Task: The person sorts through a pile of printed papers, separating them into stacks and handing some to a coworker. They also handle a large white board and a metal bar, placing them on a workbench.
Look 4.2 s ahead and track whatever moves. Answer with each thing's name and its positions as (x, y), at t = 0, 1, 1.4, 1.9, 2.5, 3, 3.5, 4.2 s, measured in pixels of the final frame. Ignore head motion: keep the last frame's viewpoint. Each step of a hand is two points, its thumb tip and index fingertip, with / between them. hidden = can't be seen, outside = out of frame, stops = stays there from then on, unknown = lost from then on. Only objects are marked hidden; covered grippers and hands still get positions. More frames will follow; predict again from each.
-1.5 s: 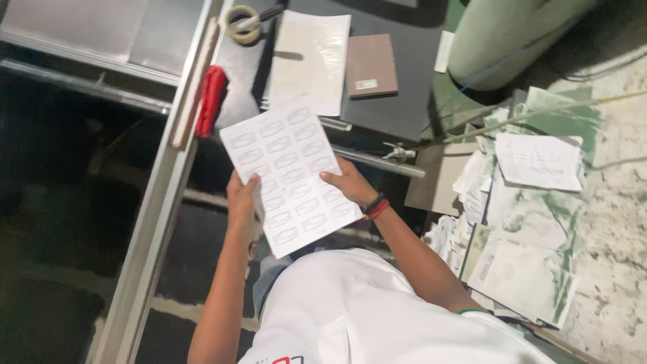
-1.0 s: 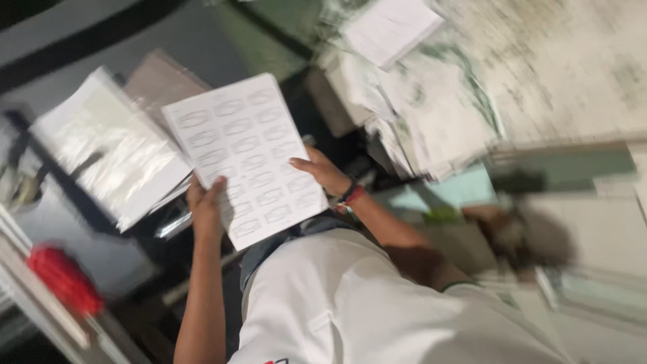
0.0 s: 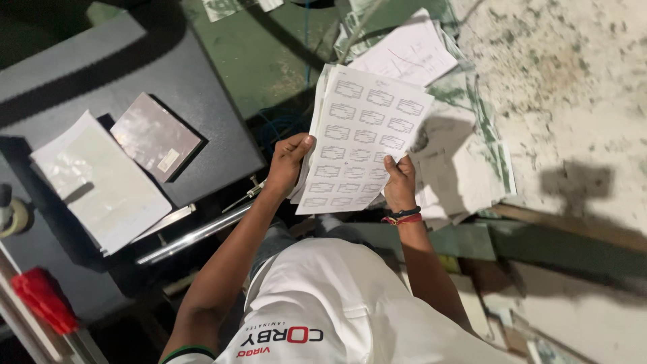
stack of printed label sheets: (361, 142) (260, 126) (233, 135) (191, 136) (135, 175) (166, 172) (203, 145) (346, 133)
left hand: (310, 136)/(322, 143) (110, 199)/(123, 180) (88, 208)/(99, 190) (74, 219)/(81, 205) (58, 207)/(68, 213) (112, 170)/(122, 174) (116, 153)/(135, 143) (324, 116)/(321, 105)
right hand: (387, 157)/(385, 146) (322, 124)/(317, 107) (292, 126)/(285, 109) (256, 128)/(249, 115) (205, 155)/(193, 148) (197, 168)/(181, 167) (250, 143)/(246, 124) (374, 185)/(378, 164)

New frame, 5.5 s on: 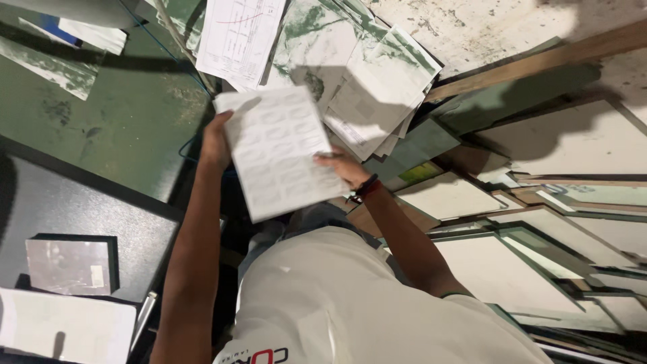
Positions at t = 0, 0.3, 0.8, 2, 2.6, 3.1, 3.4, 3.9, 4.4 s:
stack of printed label sheets: (281, 152) (387, 96) (398, 72) stops
stack of glossy cream sheets: (66, 327) (66, 327) (66, 327) (87, 309) (139, 179) (309, 100) (358, 76) (365, 87) (385, 134)
printed table papers with red mark: (239, 38) (239, 38) (239, 38) (239, 38) (239, 38) (239, 38) (239, 38) (239, 38) outside
left hand: (235, 98)/(241, 81) (228, 175)/(223, 159) (82, 341)/(73, 349) outside/(39, 362) (92, 217)/(87, 205) (234, 139)/(241, 137) (136, 181)/(141, 179) (254, 73)/(238, 53) outside
right hand: (310, 155)/(307, 144) (374, 103)/(379, 105) (231, 112)/(224, 107) (102, 311)/(96, 305) (223, 188)/(209, 190) (346, 106)/(348, 98) (380, 69)/(384, 69) (390, 93)/(396, 87) (413, 143)/(417, 137)

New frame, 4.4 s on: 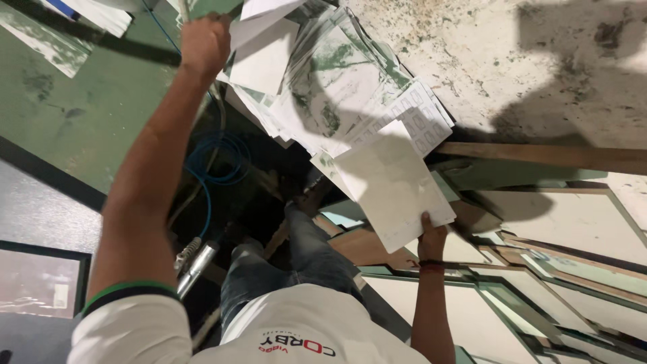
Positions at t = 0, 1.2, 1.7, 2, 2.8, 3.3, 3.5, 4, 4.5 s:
stack of glossy cream sheets: (394, 185) (364, 113) (400, 108) (341, 108) (312, 122) (326, 117) (338, 119) (375, 136) (385, 133)
printed table papers with red mark: (263, 15) (314, 93) (350, 76) (328, 36) hidden hidden hidden hidden hidden
small white sheet: (265, 59) (265, 59) (265, 59) (265, 59) (265, 59) (265, 59) (265, 59) (261, 47) (330, 144)
left hand: (231, 20)/(233, 18) (297, 92)/(301, 81) (322, 92)/(318, 76) (270, 81)/(291, 60) (295, 113)/(280, 102) (304, 108)/(293, 100) (304, 95)/(294, 90) (268, 74)/(270, 64) (318, 111)/(330, 104)
right hand: (425, 205)/(427, 197) (383, 145)/(365, 139) (393, 149)/(376, 134) (388, 136)/(372, 138) (346, 132)/(341, 138) (350, 136)/(348, 134) (358, 135)/(367, 132) (395, 153)/(401, 149) (387, 144)/(389, 137)

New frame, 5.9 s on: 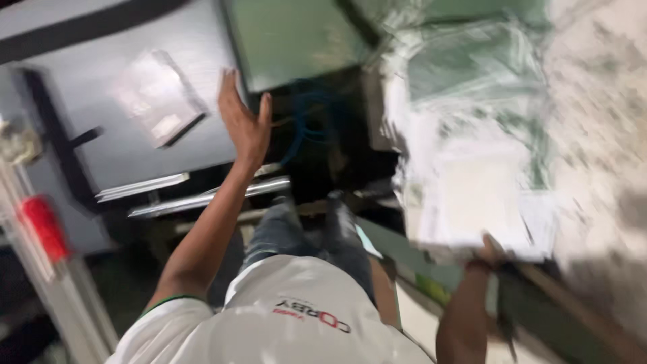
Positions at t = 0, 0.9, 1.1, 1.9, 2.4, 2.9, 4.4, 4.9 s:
brown laminate block: (160, 98) (380, 159) (467, 213) (478, 191) stops
left hand: (275, 95)/(239, 72) (366, 206)/(364, 141) (423, 222)/(479, 192) (385, 299)/(411, 272) (169, 290)/(152, 259) outside outside outside
right hand: (487, 216)/(510, 223) (446, 255)/(478, 275) (419, 295)/(443, 304) (397, 288)/(400, 270) (185, 314)/(162, 277) (89, 350)/(74, 344) (34, 274)/(43, 261) (77, 332)/(87, 319)

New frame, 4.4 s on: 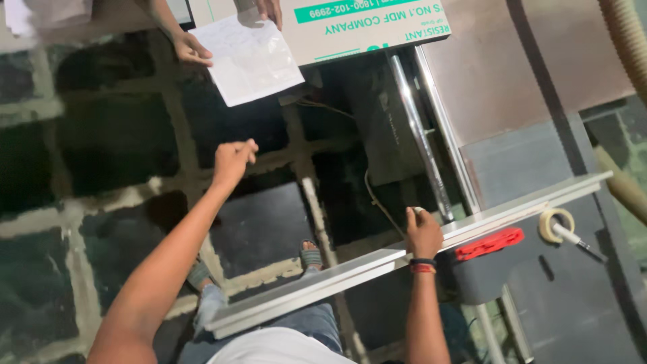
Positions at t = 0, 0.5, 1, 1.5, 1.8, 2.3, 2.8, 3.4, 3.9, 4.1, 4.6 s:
long aluminium saw fence: (414, 253) (414, 253) (414, 253) (414, 253) (414, 253) (414, 253) (414, 253) (414, 253) (414, 253) (429, 250) (435, 254)
left hand: (252, 136)/(255, 141) (81, 291)/(86, 290) (65, 271)/(67, 259) (83, 188)/(87, 197) (88, 178)/(91, 204) (123, 124)/(122, 152) (225, 164)/(229, 167) (317, 180)/(318, 175) (435, 207)/(463, 202) (435, 199)/(462, 196) (434, 134)/(440, 129)
right hand: (408, 208)/(413, 210) (333, 238)/(341, 243) (333, 241)/(339, 244) (304, 158)/(306, 155) (311, 67)/(309, 68) (293, 171)/(298, 171) (350, 297)/(358, 303) (460, 309)/(444, 300) (373, 303)/(370, 294) (367, 281)/(375, 282) (373, 272)/(379, 284)

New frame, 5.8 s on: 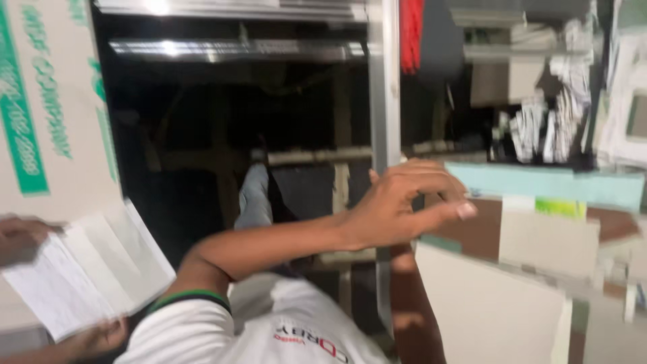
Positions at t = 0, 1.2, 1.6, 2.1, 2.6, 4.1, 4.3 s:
long aluminium saw fence: (386, 111) (420, 278) (420, 278) (373, 163) (385, 79) (300, 56) (273, 56)
left hand: (460, 214)/(459, 208) outside outside/(561, 344) (384, 190)/(345, 187) (388, 106)/(342, 107) (301, 132)/(262, 144) (270, 133)/(231, 144)
right hand: (383, 185)/(388, 162) (373, 285)/(397, 258) (475, 299)/(479, 284) (494, 194)/(486, 183) (443, 25)/(440, 0) (350, 31)/(344, 15) (323, 29)/(316, 16)

